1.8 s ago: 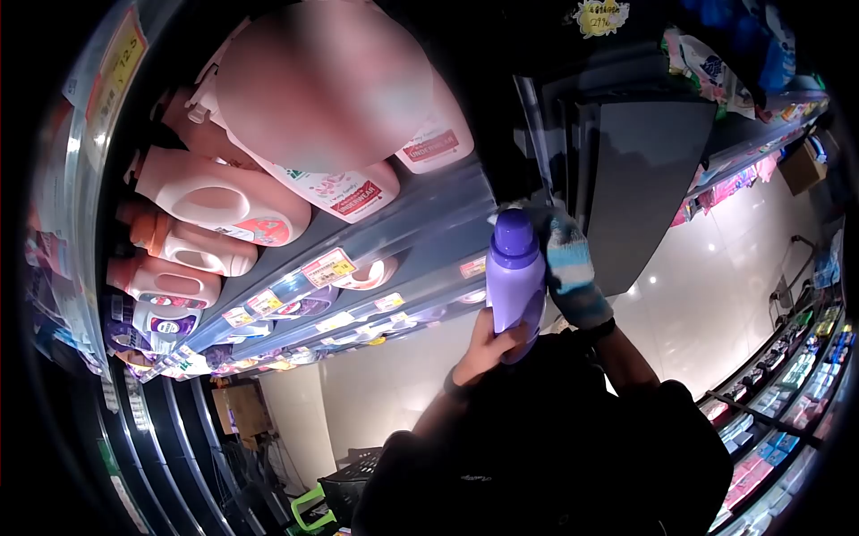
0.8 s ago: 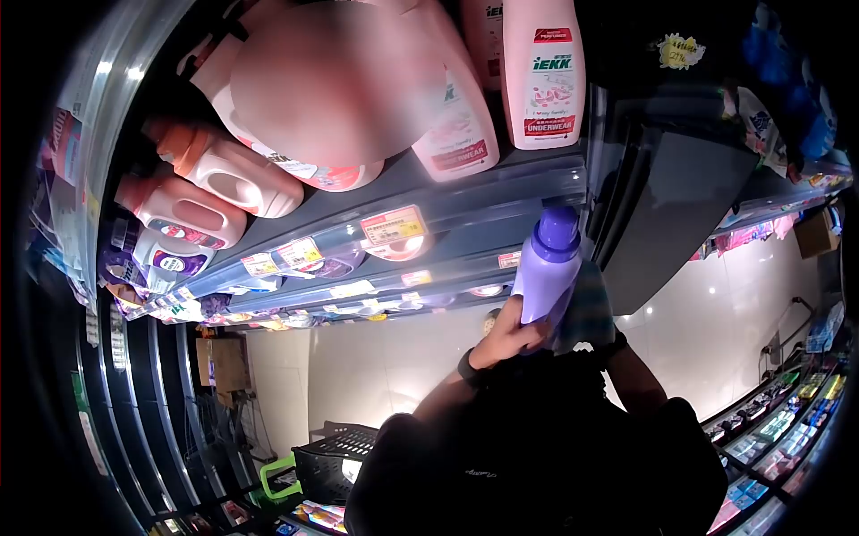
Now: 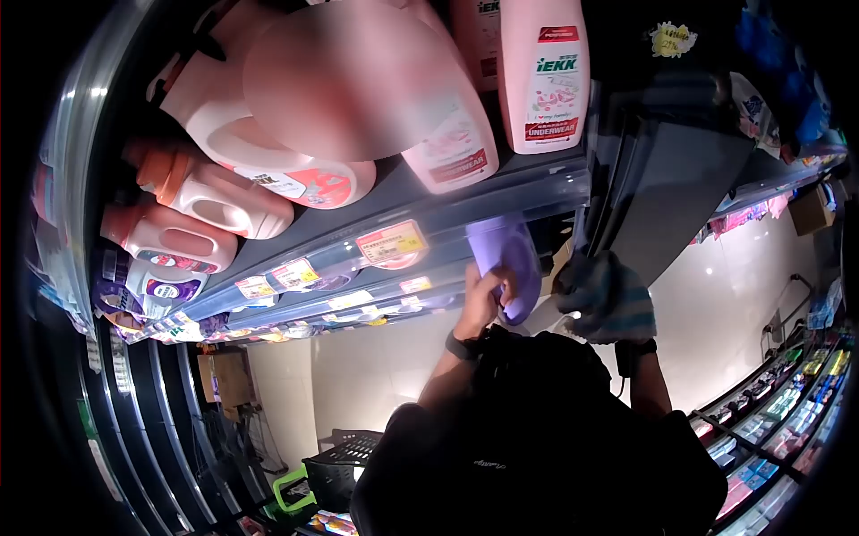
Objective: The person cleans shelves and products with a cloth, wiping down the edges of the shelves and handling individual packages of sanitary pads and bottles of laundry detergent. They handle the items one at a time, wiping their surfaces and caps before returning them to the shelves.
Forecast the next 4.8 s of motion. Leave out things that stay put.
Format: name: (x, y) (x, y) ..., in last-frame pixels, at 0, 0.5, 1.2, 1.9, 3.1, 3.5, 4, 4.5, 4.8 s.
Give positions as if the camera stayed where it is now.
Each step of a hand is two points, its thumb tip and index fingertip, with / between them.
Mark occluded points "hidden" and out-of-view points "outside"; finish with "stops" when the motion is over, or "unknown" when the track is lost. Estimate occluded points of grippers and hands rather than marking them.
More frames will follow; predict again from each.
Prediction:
blue and white striped cloth: (607, 297) (629, 305) (644, 303) (633, 296) (454, 344) (432, 347) (446, 333) (441, 295) (388, 318)
purple detergent bottle with purple cap: (506, 261) (500, 247) (469, 237) (475, 231) (468, 239) stops
pale pink detergent bottle with orange cap: (399, 259) (399, 259) (399, 259) (399, 259) (393, 263) (379, 279) (394, 300) (408, 317) (395, 333)
left hand: (503, 271)/(507, 291) (484, 213)/(478, 205) (505, 198)/(505, 190) (504, 245)/(492, 230) (414, 254)/(418, 245) (355, 262)/(366, 263) (370, 320)/(379, 338) (382, 340)/(392, 332) (385, 352)/(397, 334)
right hand: (590, 304)/(594, 277) (620, 301)/(622, 282) (636, 291)/(631, 278) (624, 282)/(611, 276) (475, 298)/(443, 310) (447, 315)/(434, 310) (422, 329)/(417, 310) (433, 298)/(425, 285) (392, 330)/(379, 308)

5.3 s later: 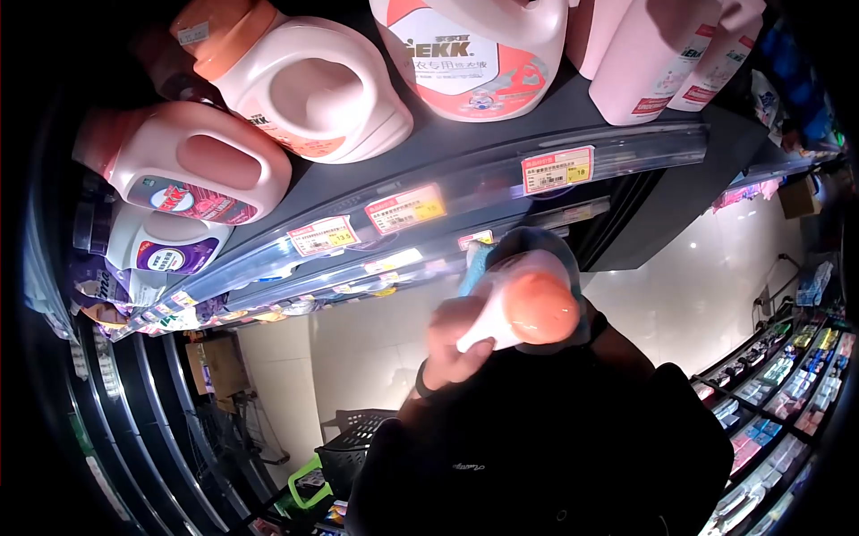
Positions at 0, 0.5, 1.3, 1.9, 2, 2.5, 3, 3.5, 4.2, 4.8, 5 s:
blue and white striped cloth: (526, 249) (562, 285) (588, 264) (593, 253) (591, 248) (584, 248) (535, 259) (502, 280) (518, 295) (506, 267) (477, 274)
pale pink detergent bottle with orange cap: (517, 308) (509, 278) (476, 221) (468, 212) (468, 212) (458, 209) stops
pale lavender detergent bottle with dark label: (371, 236) (371, 236) (371, 236) (371, 236) (371, 236) (371, 236) (371, 236) (418, 240) (399, 241) (386, 274) (369, 286)
left hand: (491, 343)/(491, 329) (489, 298)/(490, 305) (458, 195)/(472, 194) (496, 187)/(495, 173) (499, 189)/(492, 173) (503, 204)/(496, 194) (361, 255)/(360, 249) (416, 237)/(420, 214) (380, 231)/(379, 219) (339, 249)/(348, 248) (320, 270)/(334, 267)
right hand: (516, 318)/(509, 250) (555, 310)/(547, 248) (604, 256)/(590, 238) (615, 250)/(600, 244) (622, 241)/(596, 241) (609, 240)/(587, 239) (554, 240)/(532, 245) (518, 263)/(494, 264) (553, 281)/(529, 275) (538, 267)/(514, 248) (502, 257)/(477, 251)

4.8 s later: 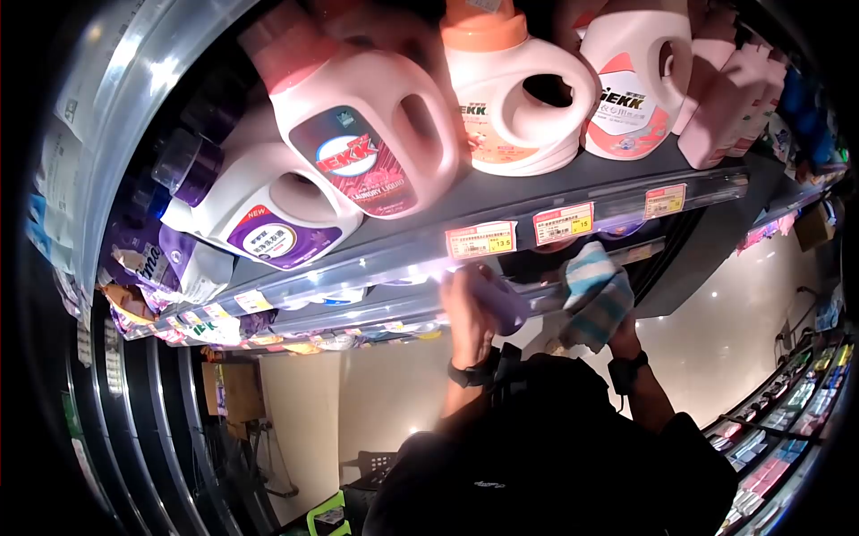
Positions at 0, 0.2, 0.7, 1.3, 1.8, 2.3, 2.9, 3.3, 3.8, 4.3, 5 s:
blue and white striped cloth: (595, 295) (564, 303) (512, 340) (536, 282) (534, 314) (540, 339) (566, 324) (577, 329) (592, 327) (606, 318) (605, 311)
pale lavender detergent bottle with dark label: (494, 296) (480, 306) (483, 292) (491, 314) (496, 295) (503, 293) (479, 291) (479, 281) (483, 269) hidden hidden
left hand: (468, 263)/(476, 263) (453, 279)/(466, 278) (481, 325)/(491, 334) (493, 345)/(498, 343) (490, 321)/(498, 338) (490, 311)/(498, 332) (471, 282)/(484, 299) (490, 262)/(491, 266) (487, 241)/(480, 233) (529, 237)/(524, 229) (532, 244)/(527, 234)
right hand: (623, 293)/(601, 277) (588, 287)/(564, 283) (516, 308)/(493, 314) (525, 303)/(514, 285) (535, 294)/(524, 278) (537, 318)/(524, 309) (583, 294)/(556, 306) (599, 299)/(578, 299) (611, 303)/(593, 298) (622, 289)/(603, 291) (626, 285)/(607, 284)

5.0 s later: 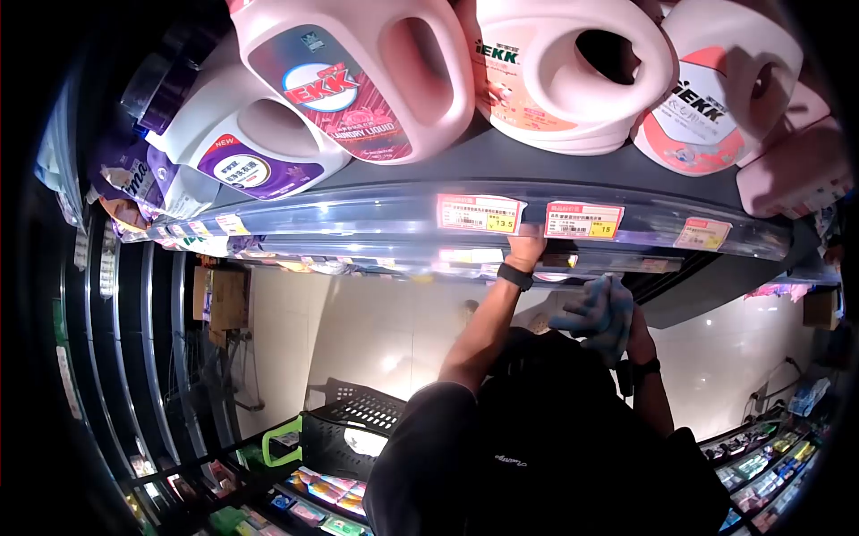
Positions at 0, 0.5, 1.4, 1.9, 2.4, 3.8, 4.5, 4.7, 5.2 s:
blue and white striped cloth: (600, 316) (598, 297) (397, 279) (393, 288) (368, 278) (301, 249) (312, 254) (280, 258) (249, 263)
white detergent bottle with blue cap: hidden hidden hidden hidden (320, 231) (288, 240) (279, 252) (273, 250) (286, 255)
left hand: (545, 221)/(543, 208) (533, 226)/(527, 219) (372, 242)/(356, 220) (306, 234)/(292, 226) (308, 235)/(295, 212) (293, 229)/(292, 214) (289, 252)/(273, 235) (284, 244)/(259, 227) (285, 231)/(283, 221)
right hand: (630, 298)/(611, 288) (624, 292)/(603, 280) (388, 288)/(425, 245) (385, 309)/(399, 279) (369, 298)/(376, 282) (299, 237)/(297, 213) (299, 252)/(302, 232) (271, 265)/(269, 239) (264, 254)/(249, 233)

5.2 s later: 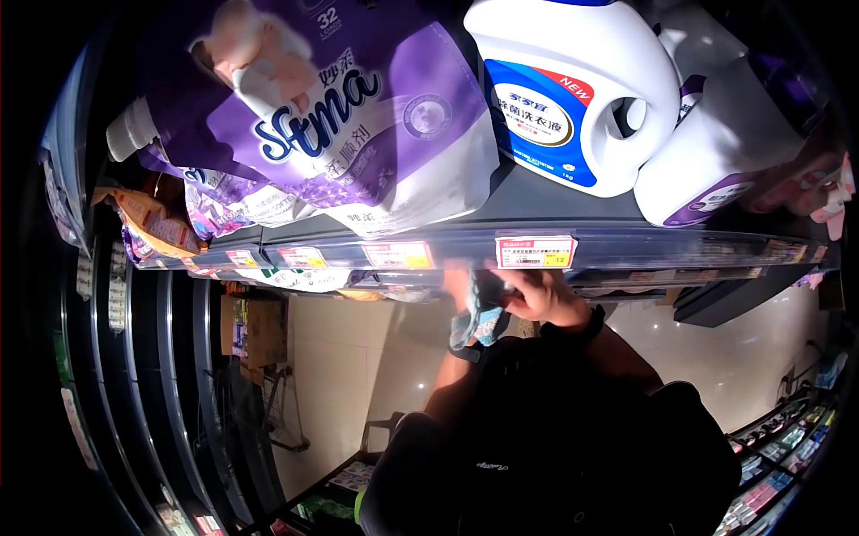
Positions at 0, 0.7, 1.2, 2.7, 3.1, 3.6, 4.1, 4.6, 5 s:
blue and white striped cloth: (481, 308) (521, 292) (531, 283) (673, 303) (694, 314) (714, 335) (673, 341) (663, 328) (669, 348)
white detergent bottle with blue cap: (489, 291) hidden hidden (510, 246) stops
white detergent bottle with purple cap: hidden hidden hidden hidden (606, 249) (632, 258) (673, 294) (630, 324) (607, 330)
left hand: (495, 259)/(481, 245) (514, 266)/(494, 243) (515, 257)/(497, 236) (617, 284)/(611, 267) (642, 234)/(633, 219) (644, 217)/(643, 210) (668, 249)/(671, 276) (641, 354)/(639, 372) (612, 371)/(610, 383)
right hand: (498, 294)/(491, 264) (545, 258)/(544, 242) (563, 252)/(563, 239) (670, 309)/(664, 295) (692, 321)/(689, 308) (710, 330)/(708, 320) (674, 328)/(674, 319) (646, 318)/(645, 305) (639, 352)/(646, 331)

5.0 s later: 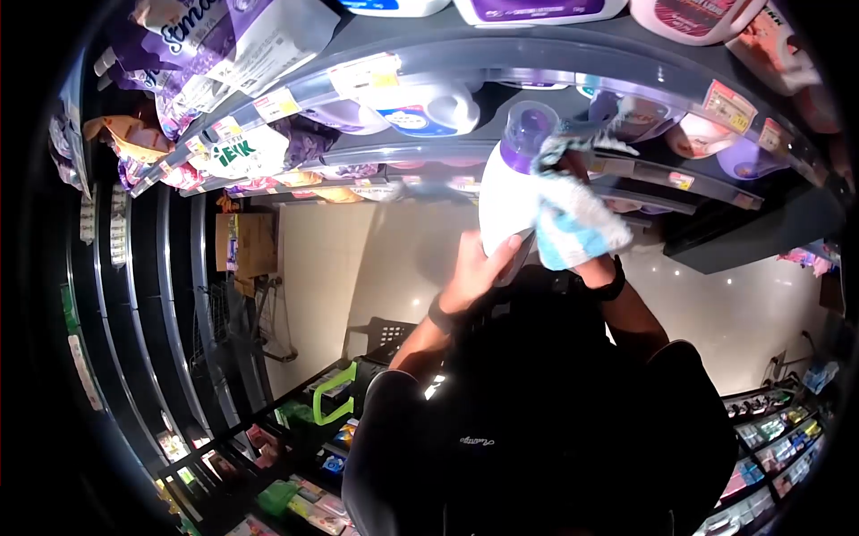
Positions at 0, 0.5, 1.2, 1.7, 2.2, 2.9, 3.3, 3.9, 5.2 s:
blue and white striped cloth: (577, 208) (498, 188) (504, 238) (543, 198) (464, 208) (538, 246) (559, 225) (539, 227) (670, 239)
white detergent bottle with purple cap: (514, 192) (452, 211) (456, 195) (481, 214) (471, 244) (485, 214) (487, 208) (502, 179) (542, 119)
left hand: (513, 236)/(516, 254) (459, 243)/(465, 231) (440, 259)/(444, 242) (459, 273)/(466, 263) (474, 273)/(480, 266) (467, 271)/(474, 257) (470, 271)/(479, 258) (490, 237)/(494, 243) (548, 81)/(554, 87)
right hand: (536, 208)/(535, 176) (482, 226)/(473, 190) (486, 195)/(477, 167) (495, 172)/(505, 120) (492, 204)/(480, 176) (519, 220)/(517, 186) (521, 192)/(548, 148) (565, 182)/(551, 163) (675, 211)/(674, 202)

